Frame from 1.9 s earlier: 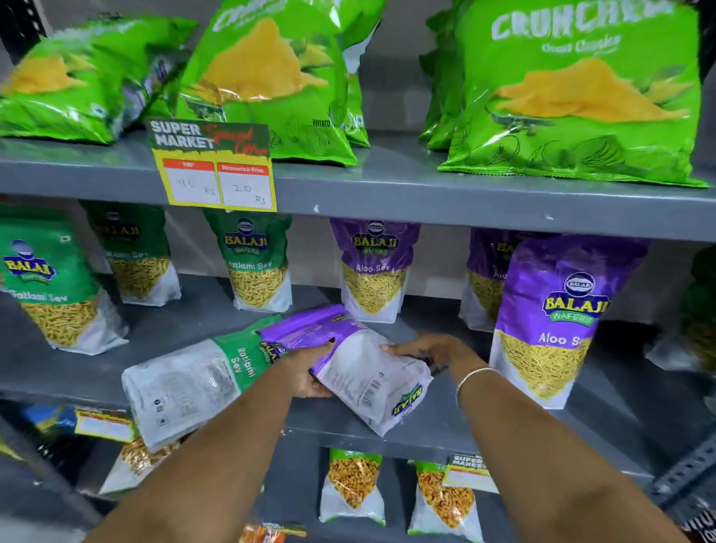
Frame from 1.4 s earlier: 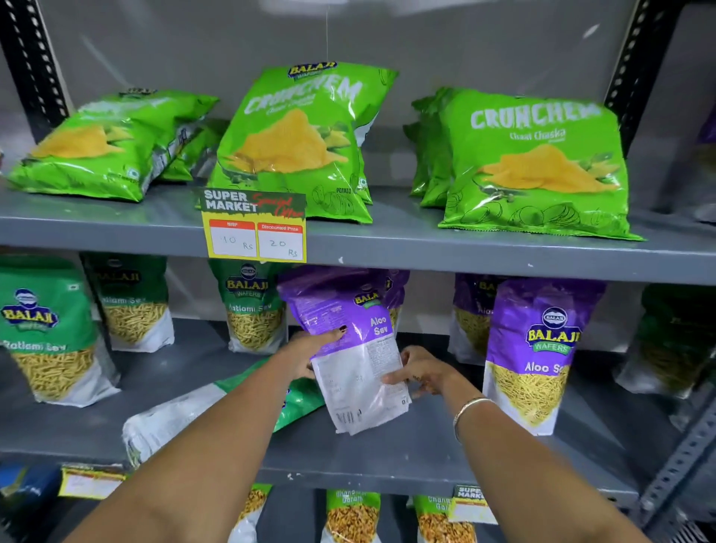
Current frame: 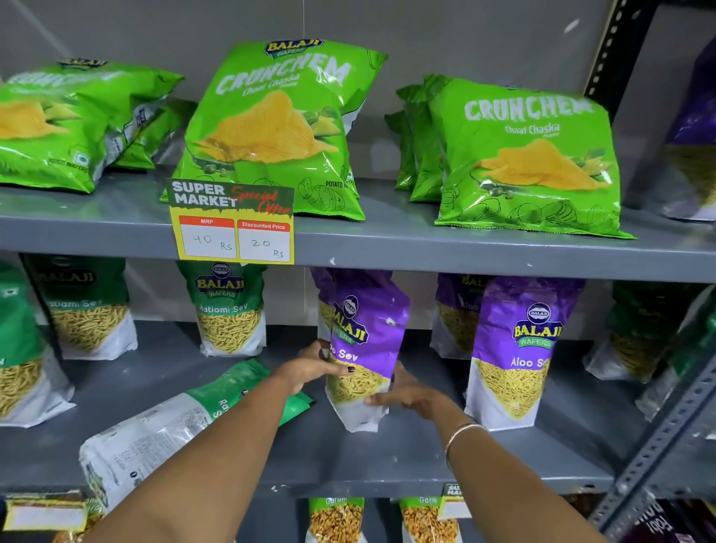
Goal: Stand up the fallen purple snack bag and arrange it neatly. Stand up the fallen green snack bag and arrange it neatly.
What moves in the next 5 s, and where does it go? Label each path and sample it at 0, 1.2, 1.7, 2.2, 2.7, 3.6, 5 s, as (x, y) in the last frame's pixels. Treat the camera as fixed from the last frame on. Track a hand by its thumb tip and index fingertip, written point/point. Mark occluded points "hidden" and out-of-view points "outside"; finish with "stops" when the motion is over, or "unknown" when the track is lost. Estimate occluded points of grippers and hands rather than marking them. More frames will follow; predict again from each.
green Ratlami Sev snack bag: (179, 431) (175, 444) (147, 437) (168, 343) (172, 342) (177, 348) (186, 337)
left hand: (349, 377)/(335, 356) (177, 400)/(168, 413) (148, 425)/(139, 428) (158, 375)/(165, 347) (136, 402)/(159, 390) (169, 395)/(181, 352) outside
right hand: (364, 407)/(368, 374) (256, 421)/(262, 447) (212, 405)/(219, 402) (204, 343)/(227, 317) (206, 389)/(219, 384) (181, 405)/(218, 370) (2, 401)/(53, 389)

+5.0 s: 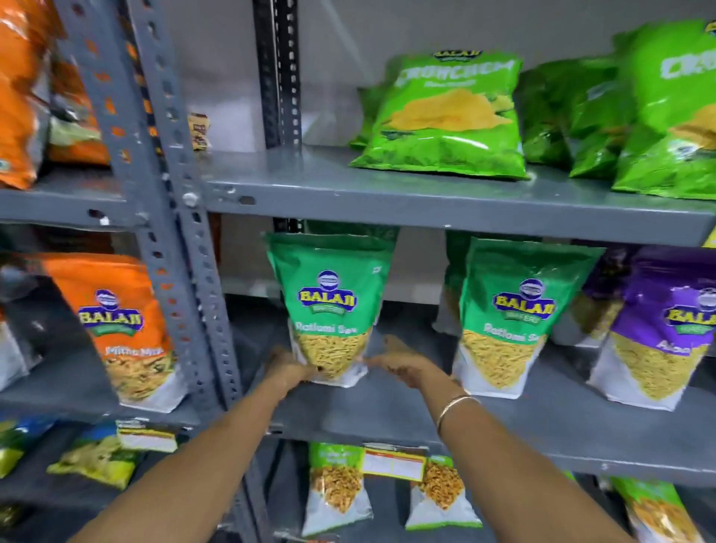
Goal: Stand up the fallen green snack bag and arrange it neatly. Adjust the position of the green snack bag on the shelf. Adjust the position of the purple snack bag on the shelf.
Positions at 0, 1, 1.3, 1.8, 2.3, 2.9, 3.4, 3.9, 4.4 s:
green Ratlami Sev snack bag: (515, 319) (515, 319) (515, 319) (515, 319) (517, 322) (530, 353) (525, 354) (522, 354) (501, 351)
green Ratlami Sev snack bag: (330, 309) (322, 341) (322, 342) (314, 342) stops
left hand: (324, 373)/(288, 358) (304, 412)/(287, 379) (301, 437)/(285, 434) (468, 398)/(445, 370) (482, 386)/(457, 369) (494, 417)/(470, 396) (493, 423)/(472, 396) (491, 442)/(451, 405) (644, 411)/(613, 390)
right hand: (358, 365)/(370, 357) (332, 400)/(355, 365) (347, 403)/(378, 370) (520, 390)/(555, 377) (518, 388)/(514, 362) (525, 421)/(532, 380) (526, 424)/(531, 385) (538, 423)/(549, 391) (681, 389)/(706, 373)

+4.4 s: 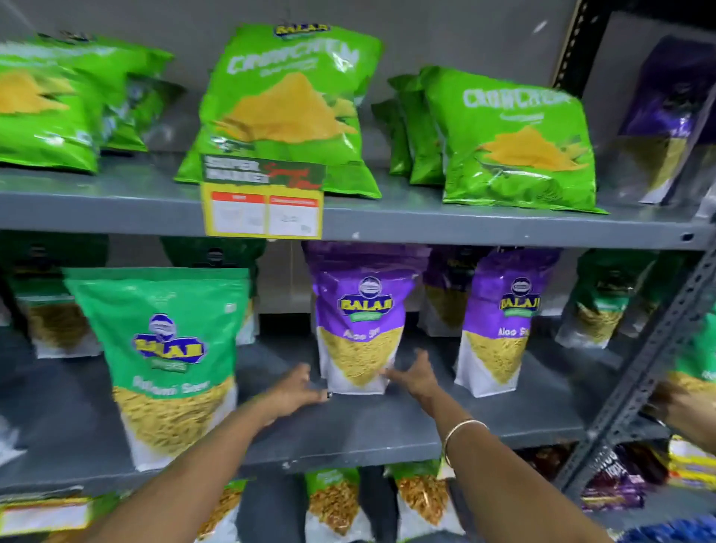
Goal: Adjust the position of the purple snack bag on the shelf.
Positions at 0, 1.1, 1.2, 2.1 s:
purple Aloo Sev snack bag: (361, 319) (371, 353) (370, 353) (340, 357)
left hand: (330, 399)/(321, 381) (364, 421)/(333, 393) (363, 421)/(331, 392) (487, 371)/(467, 362)
right hand: (378, 371)/(413, 352) (386, 421)/(397, 392) (385, 423)/(396, 393) (513, 369)/(511, 346)

